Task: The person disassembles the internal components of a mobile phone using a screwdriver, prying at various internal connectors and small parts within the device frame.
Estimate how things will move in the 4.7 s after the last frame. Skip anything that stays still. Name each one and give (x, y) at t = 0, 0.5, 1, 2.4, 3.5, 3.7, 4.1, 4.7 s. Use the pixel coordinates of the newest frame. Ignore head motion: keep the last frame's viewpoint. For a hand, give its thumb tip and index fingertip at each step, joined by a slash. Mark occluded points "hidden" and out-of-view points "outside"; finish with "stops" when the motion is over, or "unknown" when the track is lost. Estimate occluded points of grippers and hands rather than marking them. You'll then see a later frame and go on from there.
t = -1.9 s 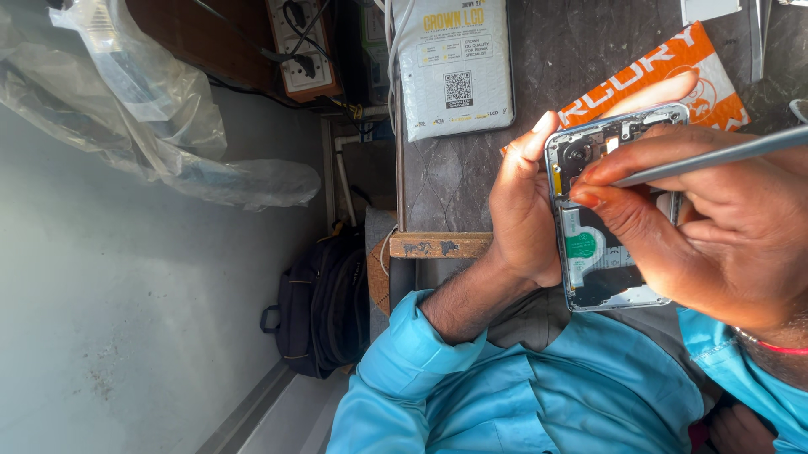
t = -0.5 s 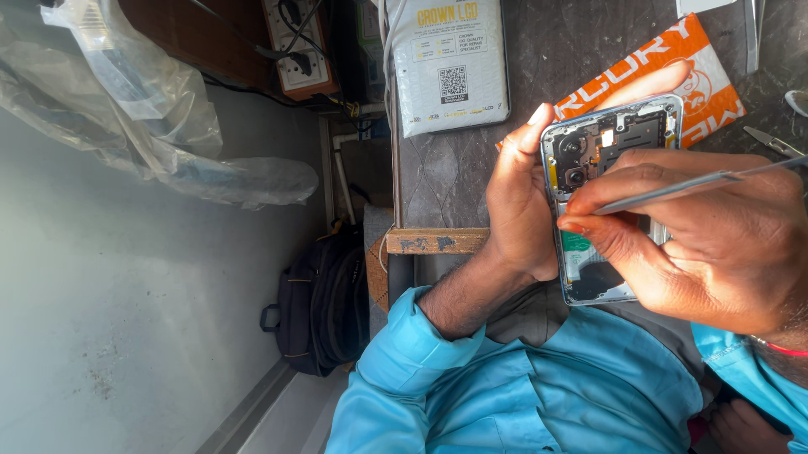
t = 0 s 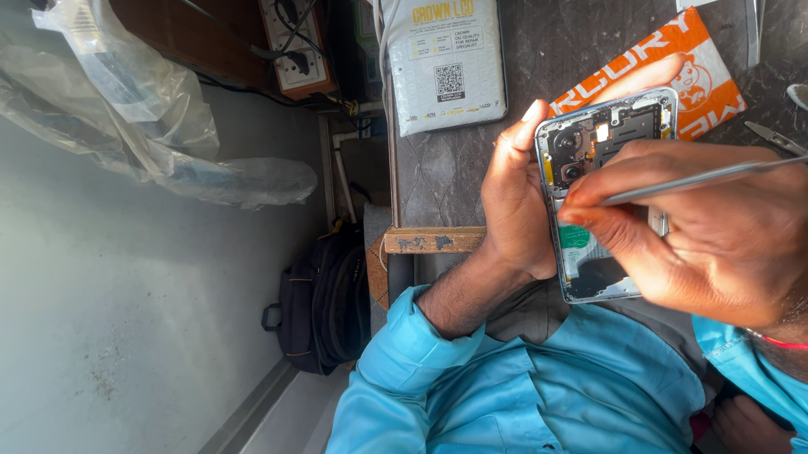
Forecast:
opened smartphone without back cover: (606, 197) (605, 199) (605, 201) (602, 195) (603, 184) (594, 158) (590, 147) (567, 144)
thin metal pry tool: (694, 182) (696, 185) (702, 191) (701, 181) (631, 183) (531, 238) (522, 228) (756, 198)
left hand: (525, 120)/(580, 128) (530, 122)/(590, 132) (530, 123)/(610, 127) (527, 110)/(624, 87) (512, 122)/(608, 89) (495, 108)/(580, 68) (482, 122)/(550, 76) (472, 141)/(530, 73)
right hand: (575, 216)/(584, 186) (576, 209)/(589, 181) (577, 209)/(590, 182) (574, 208)/(586, 182) (603, 221)/(594, 195) (549, 216)/(550, 184) (537, 186)/(537, 173) (760, 173)/(738, 184)

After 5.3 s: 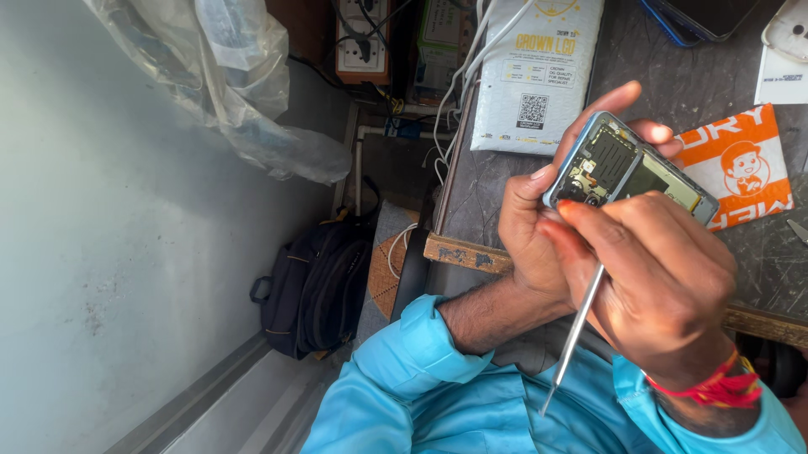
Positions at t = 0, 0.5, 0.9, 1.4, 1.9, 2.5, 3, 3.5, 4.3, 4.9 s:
opened smartphone without back cover: (627, 192) (632, 200) (643, 207) (637, 200) stops
thin metal pry tool: (581, 318) (793, 309) (792, 356) (653, 330) (633, 293) (621, 300) (623, 300) (613, 297) (625, 300) (625, 302)
left hand: (550, 182)/(621, 132) (552, 182)/(626, 134) (551, 184)/(634, 141) (554, 186)/(637, 145) (561, 178)/(637, 146) (564, 179)/(638, 150) (567, 180)/(639, 150) stops
right hand: (554, 228)/(576, 203) (691, 260)/(699, 243) (728, 340)/(733, 323) (592, 258)/(599, 259) (567, 231)/(572, 227) (580, 232)/(565, 227) (584, 234)/(568, 231) (572, 220)/(567, 217) (574, 224)/(576, 223) (572, 225)/(575, 221)

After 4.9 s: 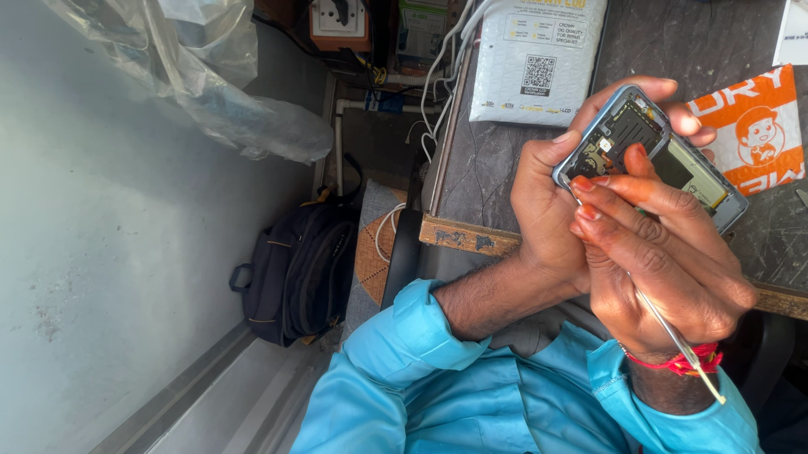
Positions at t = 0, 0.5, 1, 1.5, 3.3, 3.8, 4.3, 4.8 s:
thin metal pry tool: (641, 295) (632, 293) (646, 291) (633, 284) (639, 290) (637, 288) (644, 284) (799, 155)
right hand: (580, 209)/(585, 206) (582, 199)/(584, 201) (584, 206)/(593, 206) (589, 195)/(592, 194) (588, 206)/(590, 204) (594, 202)/(588, 199) (595, 205)/(604, 201) (729, 148)/(749, 148)

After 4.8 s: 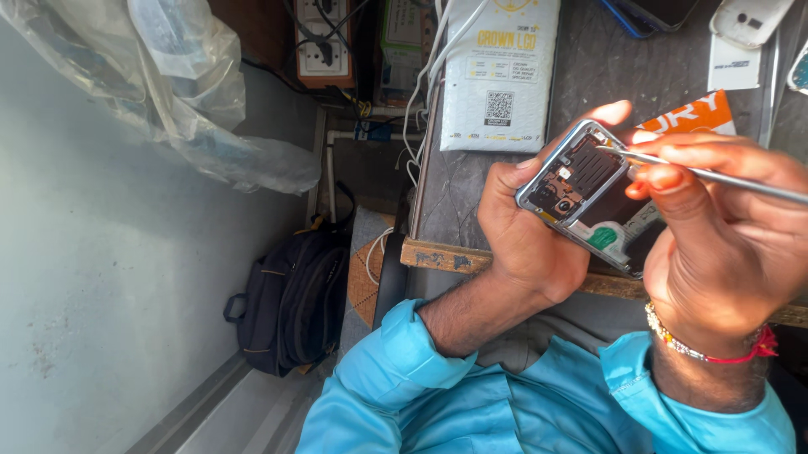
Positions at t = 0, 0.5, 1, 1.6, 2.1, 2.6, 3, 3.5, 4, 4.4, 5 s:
opened smartphone without back cover: (603, 202) (600, 198) (601, 198) (596, 198) (599, 198) (600, 197) (595, 200) (601, 200) (595, 189) (650, 157) (646, 170)
thin metal pry tool: (720, 178) (705, 117) (701, 108) (709, 108) (709, 121) (692, 118) (697, 123) (684, 129) (657, 269) (743, 278) (756, 313)
left hand: (527, 166)/(606, 132) (530, 163)/(607, 127) (527, 157)/(594, 132) (525, 157)/(600, 122) (526, 155)/(595, 123) (535, 155)/(595, 136) (534, 159)/(616, 126) (537, 158)/(603, 126) (525, 152)/(581, 128) (548, 152)/(604, 103) (516, 178)/(581, 90)
right hand: (662, 174)/(680, 172) (635, 132)/(675, 121) (615, 123)/(652, 121) (636, 117)/(668, 113) (615, 136)/(653, 125) (600, 144)/(641, 149) (623, 137)/(674, 135) (604, 145)/(645, 144) (599, 246)/(639, 208) (688, 197)/(738, 178) (696, 223)/(719, 216)

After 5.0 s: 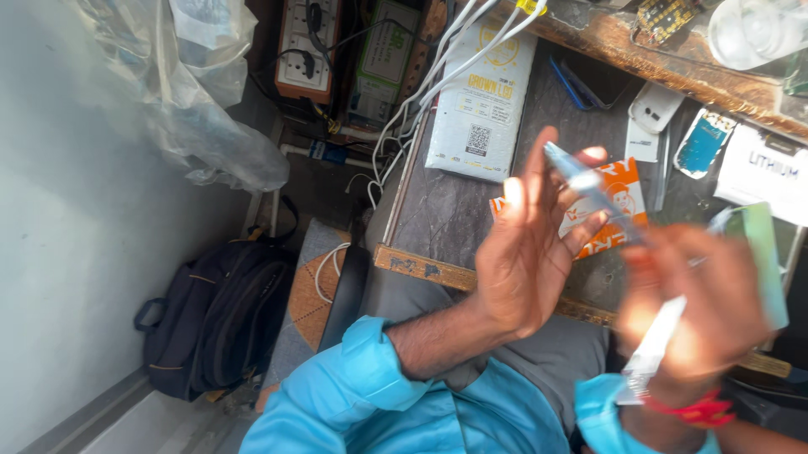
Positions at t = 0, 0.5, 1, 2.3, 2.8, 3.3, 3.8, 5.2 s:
opened smartphone without back cover: (598, 197) (559, 220) (555, 224) (551, 219) (554, 220) (555, 220) (554, 220) (543, 226)
thin metal pry tool: (669, 315) (664, 281) (637, 246) (598, 181) (586, 168) (619, 183) (613, 177) (554, 170)
left hand: (506, 186)/(552, 130) (450, 178)/(551, 149) (456, 183)/(550, 158) (466, 170)/(557, 159) (478, 177)/(560, 166) (471, 155)/(571, 144) (475, 168)/(563, 160) (473, 161)/(551, 141)
right hand: (628, 244)/(644, 239) (758, 308)/(623, 255) (577, 219)/(592, 208) (559, 185)/(566, 184) (540, 185)/(556, 178) (600, 189)/(602, 188) (573, 171)/(593, 172) (534, 174)/(540, 173)

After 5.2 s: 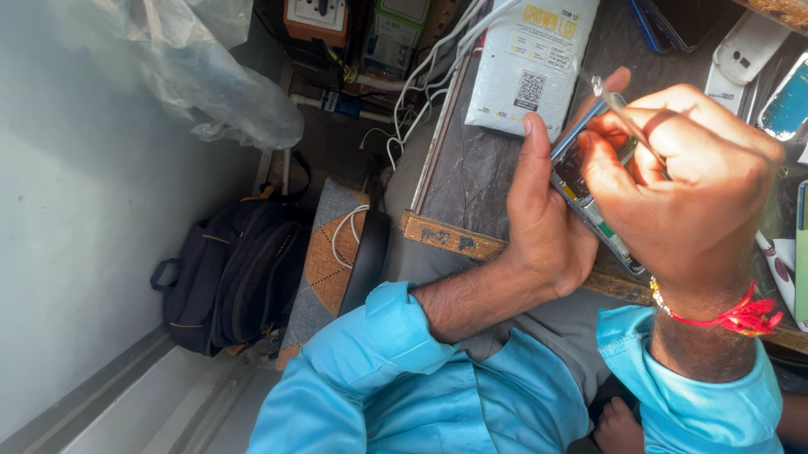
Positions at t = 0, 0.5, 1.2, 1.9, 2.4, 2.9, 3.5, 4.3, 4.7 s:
opened smartphone without back cover: (603, 195) (596, 207) (629, 190) (632, 195) (636, 200) (624, 198) (615, 180) stops
thin metal pry tool: (634, 129) (616, 95) (608, 423) outside outside (755, 318) (614, 270) stops
left hand: (525, 117)/(622, 92) (533, 117)/(623, 87) (517, 116)/(627, 98) (510, 117)/(633, 98) (512, 124)/(645, 120) (504, 130)/(641, 129) (529, 134)/(651, 125) (546, 135)/(651, 132) (546, 141)/(641, 140)
right hand: (606, 134)/(615, 132) (610, 118)/(630, 135) (641, 419)/(617, 391) outside/(803, 374) (771, 297)/(785, 292) (741, 295)/(747, 247) (567, 219)/(578, 197) stops

